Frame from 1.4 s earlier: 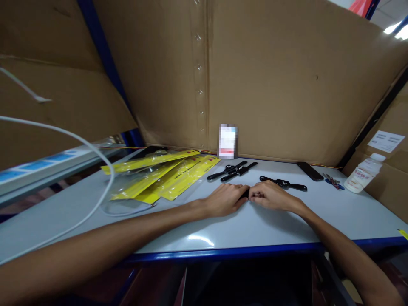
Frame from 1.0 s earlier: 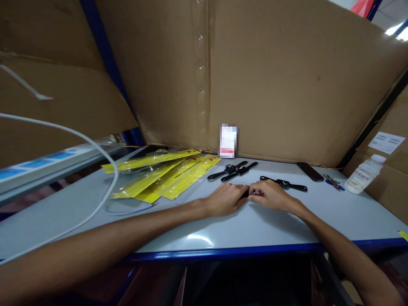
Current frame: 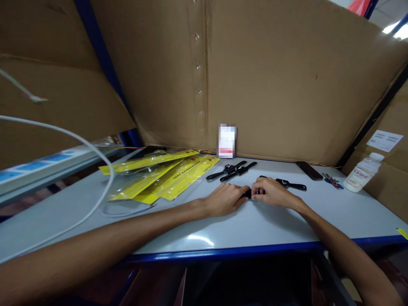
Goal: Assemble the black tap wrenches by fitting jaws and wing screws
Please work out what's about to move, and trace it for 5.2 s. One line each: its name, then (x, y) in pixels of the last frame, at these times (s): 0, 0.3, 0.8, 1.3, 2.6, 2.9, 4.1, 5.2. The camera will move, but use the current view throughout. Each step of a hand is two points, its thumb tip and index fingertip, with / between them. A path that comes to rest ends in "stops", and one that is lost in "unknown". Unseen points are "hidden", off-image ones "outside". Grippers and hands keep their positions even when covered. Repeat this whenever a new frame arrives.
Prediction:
black two-handled wrench body: (249, 193) (249, 192) (247, 188) (244, 188) (246, 185) (246, 184) (245, 185) (246, 179)
left hand: (245, 198)/(247, 195) (245, 196)/(247, 190) (241, 192)/(246, 188) (249, 194)/(244, 196) (246, 191)/(245, 193) (246, 192)/(247, 192) (245, 191)/(249, 188) (243, 186)/(246, 179)
right hand: (255, 197)/(253, 198) (254, 193)/(256, 192) (249, 190)/(254, 191) (252, 193)/(247, 196) (257, 190)/(248, 194) (258, 191)/(248, 194) (254, 190)/(249, 193) (261, 194)/(251, 193)

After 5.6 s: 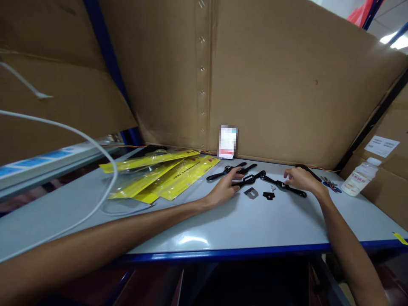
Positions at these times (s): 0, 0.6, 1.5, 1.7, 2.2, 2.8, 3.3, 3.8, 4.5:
black two-handled wrench body: (282, 185) (281, 185) (252, 190) stops
left hand: (238, 188)/(243, 170) (246, 196)/(254, 190) (248, 196)/(249, 190) (247, 195)/(249, 188) stops
right hand: (287, 182)/(284, 178) (283, 185)/(281, 185) (257, 191)/(257, 192) (259, 190)/(257, 193) (259, 191)/(253, 192) (262, 192)/(255, 194) (261, 191)/(256, 194) (259, 192)/(253, 192) (252, 189)/(251, 191)

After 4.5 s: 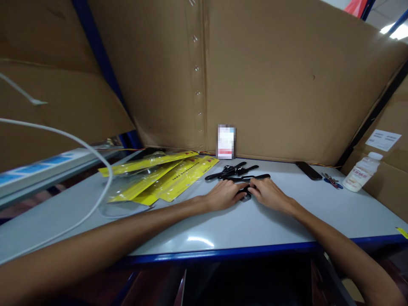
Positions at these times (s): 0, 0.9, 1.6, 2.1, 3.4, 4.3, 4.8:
right hand: (251, 188)/(250, 190) (252, 187)/(248, 190) (261, 188)/(253, 191) (260, 187)/(251, 193) (255, 188)/(256, 191) stops

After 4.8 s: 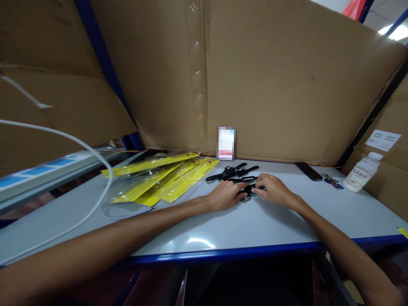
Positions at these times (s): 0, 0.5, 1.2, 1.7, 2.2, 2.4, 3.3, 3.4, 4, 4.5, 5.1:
black two-handled wrench body: hidden hidden hidden hidden hidden hidden hidden hidden (249, 179) (251, 184) (251, 188)
black two-handled wrench body: (249, 190) (249, 190) (248, 190) (248, 190) (251, 185) (250, 183) (247, 178) (255, 170) (279, 174) (280, 176) (284, 180)
black two-handled wrench body: (242, 173) (242, 173) (242, 173) (242, 173) (242, 173) (242, 173) (242, 173) (242, 173) (241, 173) (245, 177) (248, 179)
left hand: (244, 193)/(249, 185) (245, 194)/(249, 186) (245, 194)/(249, 186) (244, 194)/(247, 187) (244, 190)/(251, 180) (245, 189)/(251, 182) (236, 177)/(240, 174) (236, 182)/(240, 174) (237, 186)/(235, 185) (243, 196)/(241, 192) (246, 198)/(244, 195)
right hand: (253, 189)/(257, 194) (254, 188)/(255, 190) (252, 189)/(253, 187) (255, 190)/(249, 190) (255, 185)/(253, 179) (251, 186)/(251, 186) (257, 179)/(262, 180) (263, 173)/(263, 174) (281, 173)/(284, 177) (277, 171)/(276, 170) (256, 182)/(258, 184)

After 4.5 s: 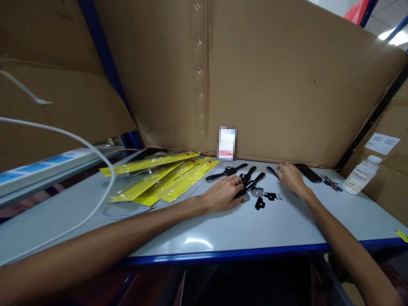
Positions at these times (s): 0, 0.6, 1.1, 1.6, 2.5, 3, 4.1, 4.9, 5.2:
black two-handled wrench body: (251, 184) (251, 189) (252, 188) (254, 203) (262, 204) stops
black two-handled wrench body: (246, 178) (249, 180) (249, 180) (256, 195) (251, 184) stops
left hand: (244, 196)/(241, 192) (246, 199)/(244, 195) (247, 200)/(247, 194) (253, 213)/(258, 206) (245, 199)/(249, 200) stops
right hand: (277, 172)/(277, 171) (257, 183)/(259, 185) (260, 179)/(258, 182) (253, 183)/(257, 185) (257, 184)/(253, 186) (257, 183)/(253, 182) (263, 182)/(255, 186) stops

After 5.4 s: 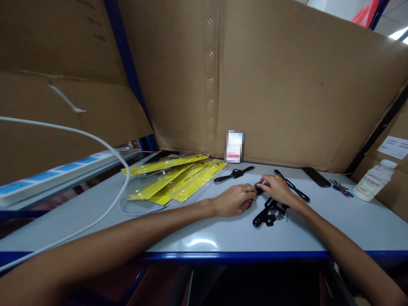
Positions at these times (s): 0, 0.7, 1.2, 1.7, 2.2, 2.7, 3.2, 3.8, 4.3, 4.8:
black two-handled wrench body: (268, 207) (268, 207) (268, 207) (268, 207) (268, 207) (275, 202) (288, 202) (299, 202) stops
black two-handled wrench body: (259, 189) (260, 188) (260, 191) (263, 190) (263, 190) (264, 189) (275, 182) (280, 181) stops
black two-handled wrench body: (237, 173) (237, 173) (237, 173) (237, 173) (237, 174) (237, 174) (241, 178) (249, 188) stops
gray slotted metal plate: hidden hidden hidden hidden (246, 201) (243, 201) (263, 195) hidden hidden hidden
black cap plate: hidden hidden (262, 186) (270, 178) (273, 180) (278, 182) hidden hidden hidden hidden
left hand: (250, 201)/(256, 204) (249, 200)/(259, 201) (245, 196)/(256, 193) (246, 196)/(255, 193) (242, 181)/(244, 174) (233, 179)/(238, 173) (237, 183)/(240, 177) (248, 196)/(248, 191) stops
right hand: (259, 185)/(260, 184) (261, 185)/(259, 185) (257, 188)/(258, 186) (266, 170)/(268, 175) (274, 181)/(272, 182) (244, 205)/(239, 194) (265, 187)/(264, 185) (250, 189)/(251, 189) (252, 186)/(255, 185) (251, 186)/(255, 189)

